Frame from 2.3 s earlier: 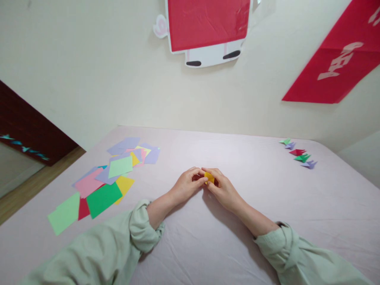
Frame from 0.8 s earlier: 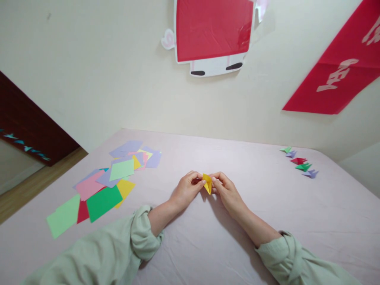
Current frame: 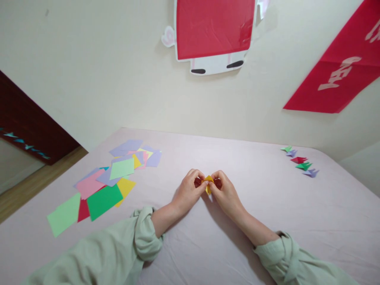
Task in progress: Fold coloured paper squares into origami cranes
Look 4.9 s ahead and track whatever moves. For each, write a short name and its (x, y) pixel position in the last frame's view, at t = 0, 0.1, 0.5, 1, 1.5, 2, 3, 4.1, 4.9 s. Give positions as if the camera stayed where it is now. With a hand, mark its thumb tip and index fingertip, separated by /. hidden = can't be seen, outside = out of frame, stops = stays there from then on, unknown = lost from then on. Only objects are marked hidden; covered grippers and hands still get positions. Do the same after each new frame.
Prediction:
left hand: (207, 181)/(206, 183) (206, 182)/(205, 183) (206, 182)/(205, 186) (204, 180)/(204, 183) (205, 180)/(204, 184) (206, 179)/(205, 183) (208, 183)/(209, 181) (211, 184)/(207, 174) (209, 180)/(207, 181)

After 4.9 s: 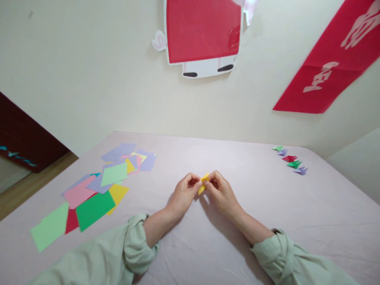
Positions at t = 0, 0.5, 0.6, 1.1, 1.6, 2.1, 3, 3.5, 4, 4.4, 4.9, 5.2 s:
left hand: (203, 182)/(202, 183) (204, 182)/(203, 184) (204, 182)/(203, 185) (205, 183)/(203, 188) (203, 181)/(201, 187) (204, 182)/(200, 185) (200, 174)/(198, 182) (201, 176)/(197, 182) (203, 178)/(200, 183) stops
right hand: (205, 181)/(207, 184) (206, 179)/(208, 186) (206, 180)/(209, 187) (207, 180)/(209, 181) (205, 180)/(205, 181) (201, 184)/(204, 190) (199, 186)/(204, 195) (199, 187)/(203, 195) (201, 182)/(206, 194) (202, 183)/(208, 198) (202, 183)/(203, 192) (201, 186)/(203, 197)

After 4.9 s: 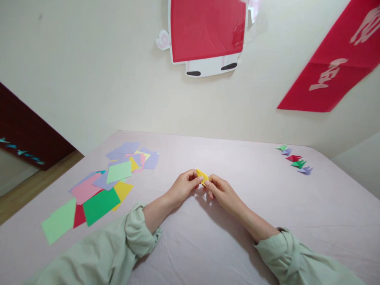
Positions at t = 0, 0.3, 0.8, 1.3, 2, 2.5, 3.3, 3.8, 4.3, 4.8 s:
left hand: (205, 178)/(201, 182) (205, 177)/(202, 178) (200, 171)/(198, 182) (204, 177)/(201, 183) (207, 179)/(202, 182) (206, 181)/(203, 184) (203, 180)/(205, 181) (198, 181)/(204, 183) (203, 182)/(201, 177) (204, 182)/(204, 183)
right hand: (204, 181)/(205, 190) (203, 184)/(205, 195) (202, 187)/(205, 197) (202, 183)/(207, 198) (205, 179)/(205, 192) (210, 179)/(212, 179) (209, 181)/(210, 181) (207, 183)/(208, 186) (208, 179)/(209, 183) (208, 178)/(210, 182)

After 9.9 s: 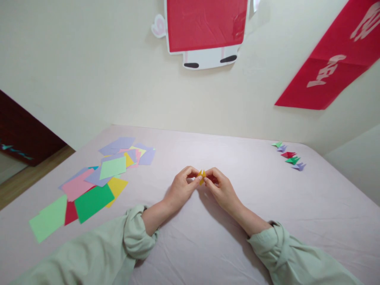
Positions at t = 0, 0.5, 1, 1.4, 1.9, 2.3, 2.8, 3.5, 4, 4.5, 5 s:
yellow partly folded origami crane: (202, 177) (201, 183) (200, 184) (199, 183) (200, 187) (200, 183) stops
left hand: (201, 177)/(202, 178) (200, 177)/(199, 183) (197, 182)/(197, 181) (195, 195)/(200, 186) (195, 197)/(200, 184) (195, 196)/(199, 185) (195, 196)/(201, 185) (197, 196)/(204, 188) (192, 193)/(201, 186) (197, 189)/(198, 187) (198, 179)/(195, 182)
right hand: (205, 178)/(203, 180) (204, 179)/(205, 180) (206, 183)/(202, 185) (206, 192)/(199, 186) (203, 187)/(197, 178) (208, 180)/(199, 172) (208, 187)/(199, 177) (213, 202)/(201, 195) (212, 187)/(202, 184) (207, 184)/(202, 185) (204, 179)/(205, 184)

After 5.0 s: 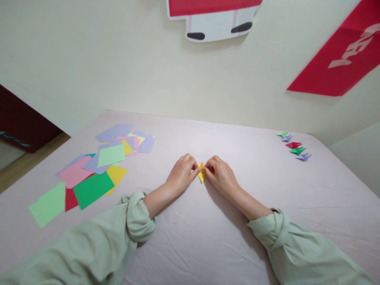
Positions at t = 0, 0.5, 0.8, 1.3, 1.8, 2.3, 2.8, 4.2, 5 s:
left hand: (200, 168)/(197, 171) (197, 169)/(198, 170) (196, 174)/(202, 173) (197, 179)/(203, 172) (191, 182)/(199, 173) (198, 178)/(199, 174) (205, 179)/(200, 173) (201, 176)/(204, 176) (201, 171)/(199, 174)
right hand: (205, 168)/(206, 173) (205, 168)/(206, 171) (205, 168)/(207, 172) (211, 176)/(202, 172) (212, 181)/(204, 175) (212, 163)/(208, 156) (209, 162)/(204, 156) (210, 171)/(206, 167) (209, 171)/(209, 175)

